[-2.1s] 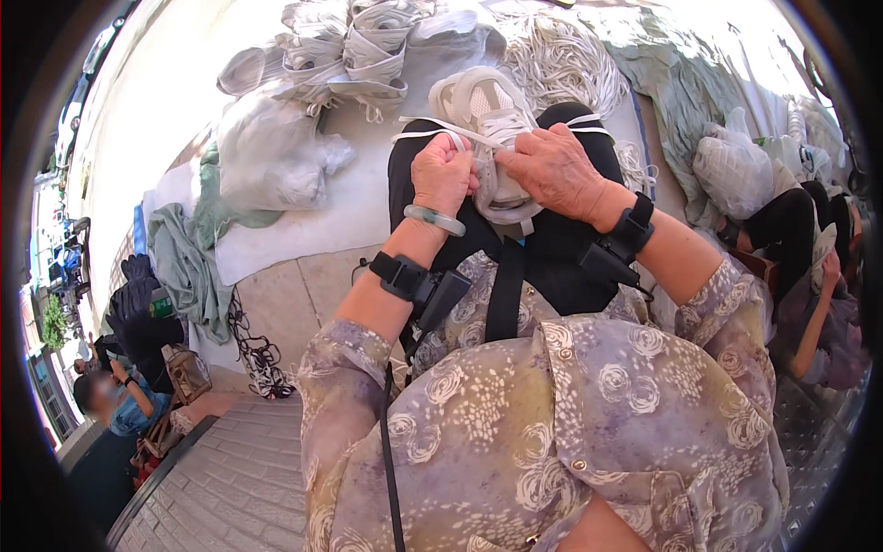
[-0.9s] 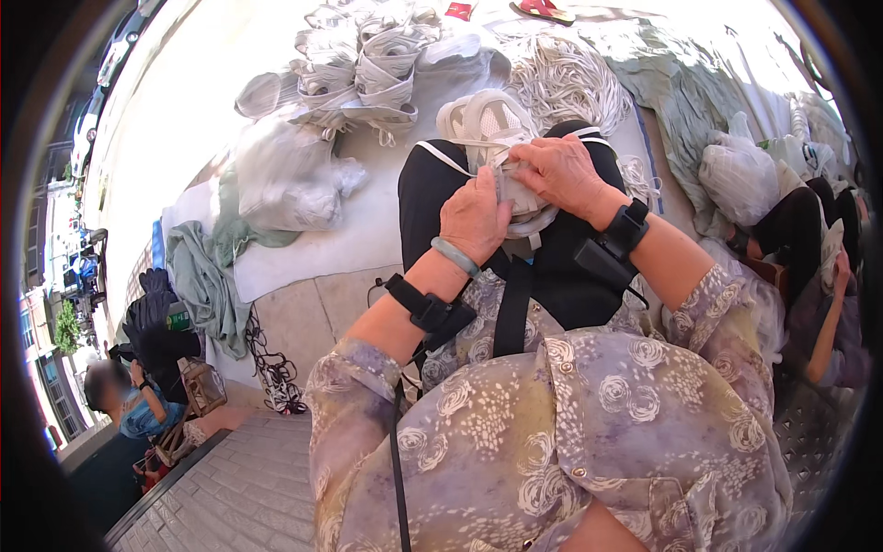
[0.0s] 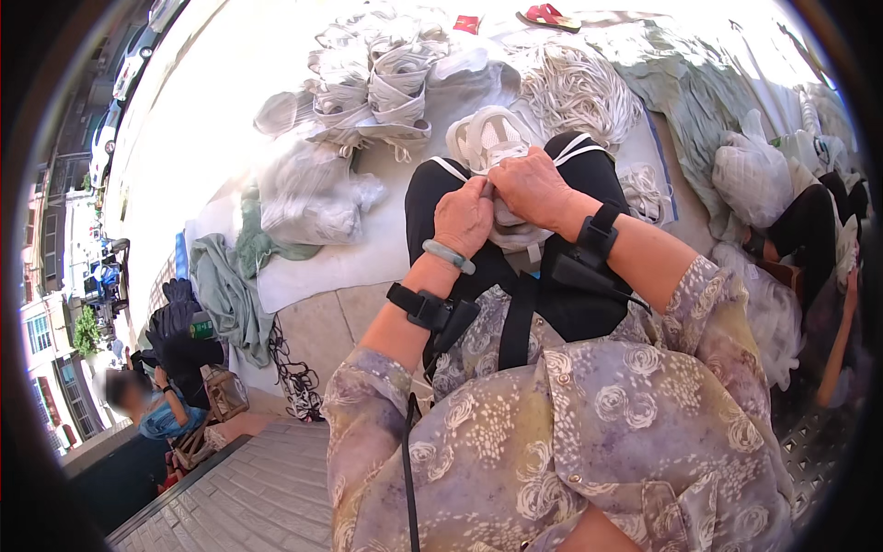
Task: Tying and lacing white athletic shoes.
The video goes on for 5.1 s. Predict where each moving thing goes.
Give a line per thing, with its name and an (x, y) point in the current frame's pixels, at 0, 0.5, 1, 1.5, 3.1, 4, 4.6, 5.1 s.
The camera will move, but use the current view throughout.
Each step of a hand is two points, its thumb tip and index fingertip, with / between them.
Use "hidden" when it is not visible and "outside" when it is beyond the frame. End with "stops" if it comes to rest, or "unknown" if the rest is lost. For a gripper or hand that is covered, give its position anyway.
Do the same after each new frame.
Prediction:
white athletic shoe: (499, 163) (506, 177) stops
white shoelace: (502, 156) (518, 179) (513, 175) stops
left hand: (487, 194)/(489, 182) (497, 218)/(491, 190) (491, 199)/(466, 181) (488, 203)/(460, 178) (380, 264)/(378, 263) (490, 253)/(475, 257) (501, 233)/(477, 229) (462, 257)/(459, 254)
right hand: (505, 190)/(504, 186) (708, 232)/(713, 234) (623, 216)/(625, 198) (536, 209)/(548, 176) (547, 197)/(548, 185) (543, 204)/(554, 169) (545, 209)/(559, 190) (553, 239)/(557, 241)

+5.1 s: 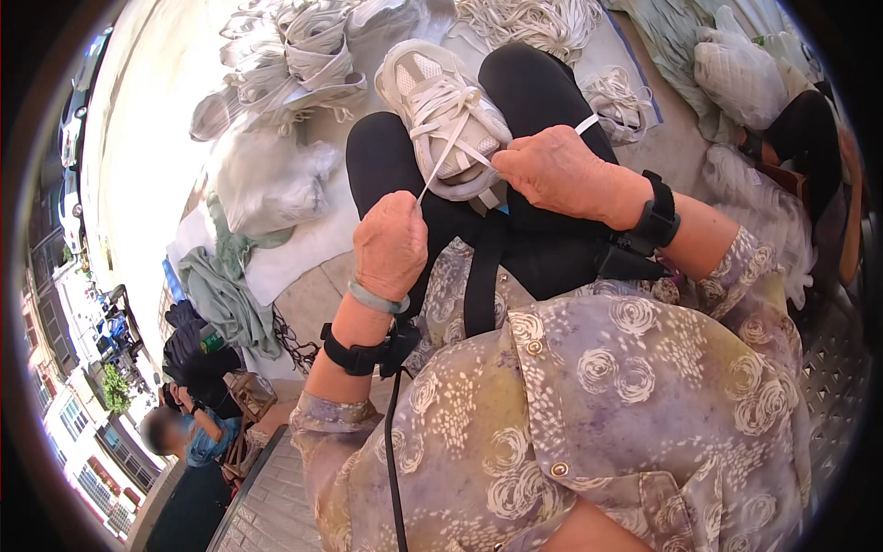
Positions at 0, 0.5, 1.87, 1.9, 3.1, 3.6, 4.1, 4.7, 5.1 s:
white shoelace: (447, 112) (444, 116) (446, 109) (444, 108) (445, 103) (441, 101) (438, 104) (431, 101) (438, 106)
left hand: (414, 214)/(410, 212) (359, 248)/(360, 237) (413, 181)/(421, 185) (411, 165)/(419, 168) (411, 144)/(413, 147) (415, 132)/(422, 138) (434, 134)/(419, 137) (445, 146)/(438, 134) (438, 149)/(432, 125)
right hand: (515, 170)/(519, 171) (570, 100)/(575, 102) (497, 109)/(500, 120) (490, 104)/(494, 114) (485, 90)/(490, 93) (482, 96)/(498, 90) (498, 98)/(498, 94) (450, 140)/(455, 134) (537, 134)/(544, 133)

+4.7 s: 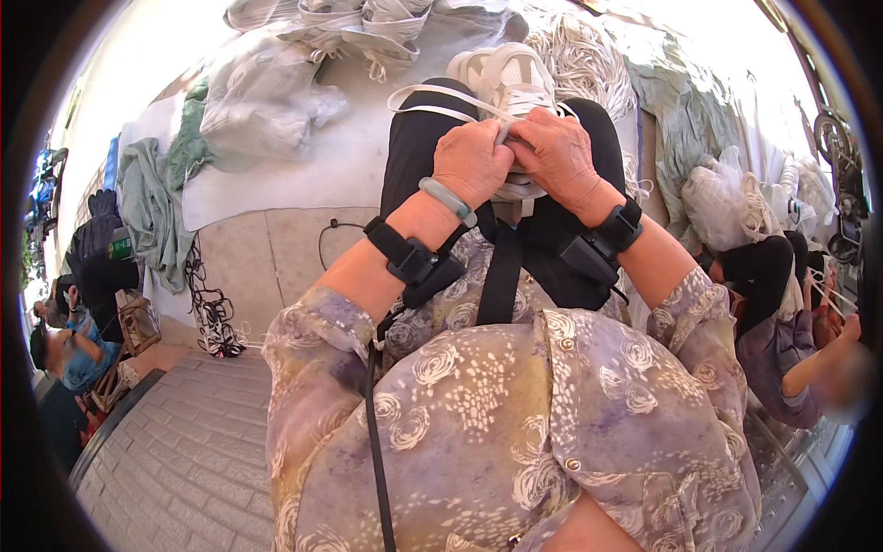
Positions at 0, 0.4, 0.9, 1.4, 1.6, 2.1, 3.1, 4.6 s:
white shoelace: (516, 103) (520, 111) (532, 105) (524, 103) (527, 103) (511, 123) (524, 120) (525, 123)
left hand: (503, 146)/(498, 133) (497, 146)/(500, 123) (541, 146)/(545, 134) (546, 139)/(538, 137) (548, 138)/(541, 134) (333, 239)/(324, 240) (473, 97)/(476, 110) (484, 138)/(474, 131)
right hand: (514, 144)/(520, 141) (585, 177)/(591, 179) (605, 183)/(608, 169) (558, 145)/(560, 144) (560, 145)/(558, 140) (559, 155)/(555, 137) (575, 126)/(572, 128) (624, 183)/(629, 188)

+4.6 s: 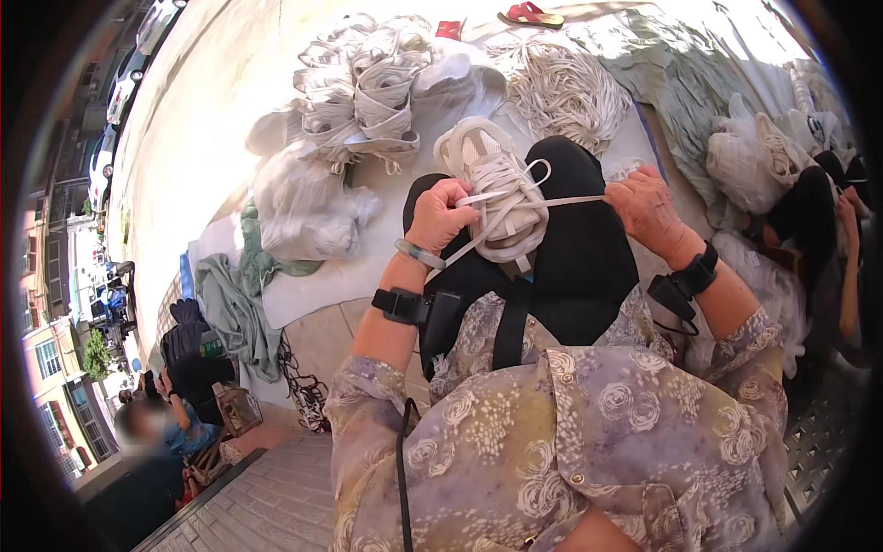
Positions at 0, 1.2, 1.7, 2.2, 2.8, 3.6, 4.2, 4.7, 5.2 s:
left hand: (473, 213)/(464, 210) (458, 250)/(452, 233) (406, 273)/(401, 262) (410, 266)/(412, 286) (449, 253)/(446, 270) (433, 261)/(427, 283) (517, 226)/(519, 200) (517, 225)/(517, 190) (517, 224)/(518, 190)
right hand: (610, 203)/(615, 206) (608, 188)/(611, 182) (650, 177)/(651, 173) (619, 204)/(625, 225) (566, 213)/(570, 210) (621, 199)/(624, 197) (576, 211)/(582, 215) (535, 183)/(537, 184) (532, 183)/(534, 184)

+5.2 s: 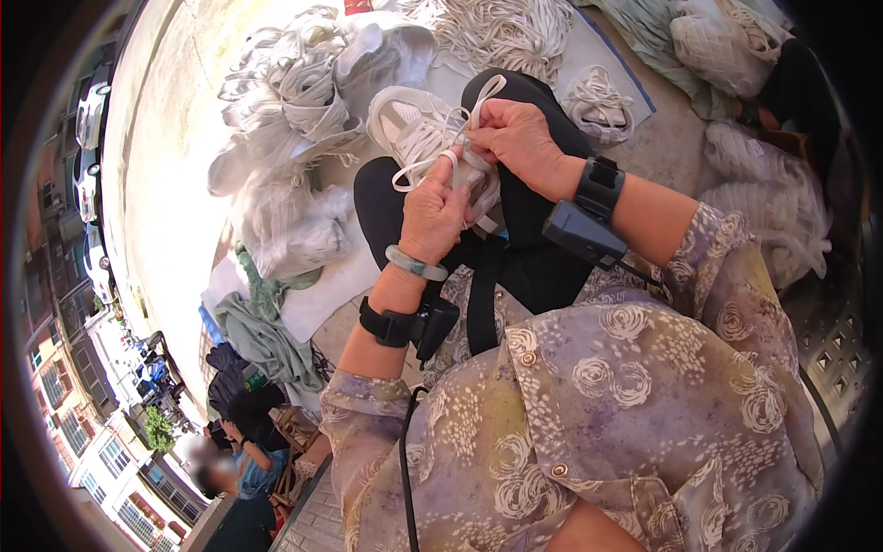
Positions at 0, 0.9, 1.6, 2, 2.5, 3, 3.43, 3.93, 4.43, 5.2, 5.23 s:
left hand: (464, 186)/(456, 148) (403, 180)/(408, 190) (412, 169)/(409, 172) (413, 166)/(408, 169) (413, 169)/(402, 165) (415, 169)/(407, 167) (416, 167)/(409, 164) (407, 163)/(414, 168) (422, 195)/(427, 203) (456, 165)/(451, 166) (454, 167)/(449, 170)
right hand: (468, 136)/(470, 136) (481, 138)/(486, 129) (455, 184)/(456, 194) (451, 183)/(448, 184) (445, 181)/(438, 181) (445, 179)/(439, 179) (445, 180)/(439, 178) (452, 179)/(454, 187) (553, 171)/(562, 172) (474, 165)/(480, 155) (475, 166)/(480, 154)

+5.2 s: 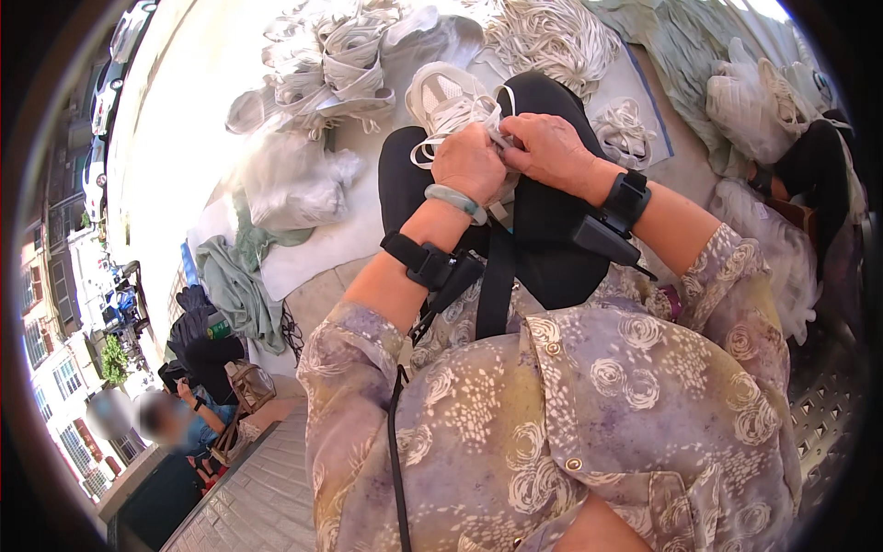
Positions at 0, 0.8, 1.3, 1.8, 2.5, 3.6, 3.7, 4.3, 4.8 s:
white athletic shoe: (462, 121) (475, 137) (475, 137) (475, 137) (475, 137) (475, 137) (475, 137) (475, 137) (490, 139)
white shoelace: (464, 117) (477, 136) (471, 137) (502, 148) stops
white shoelace: hidden hidden hidden hidden (615, 76) (771, 82) (792, 99) hidden (633, 163)
left hand: (488, 147)/(482, 148) (383, 200)/(383, 188) (377, 218)/(380, 215) (371, 220)/(374, 221) (391, 174)/(397, 176) (376, 155)/(378, 152) (377, 153)/(380, 150) (381, 143)/(379, 147) (459, 204)/(453, 187)
right hand: (509, 149)/(515, 141) (555, 121)/(551, 123) (530, 149)/(542, 148) (638, 111)/(635, 116) (618, 84)/(615, 86) (796, 112)/(790, 97) (818, 133)/(814, 117) unknown

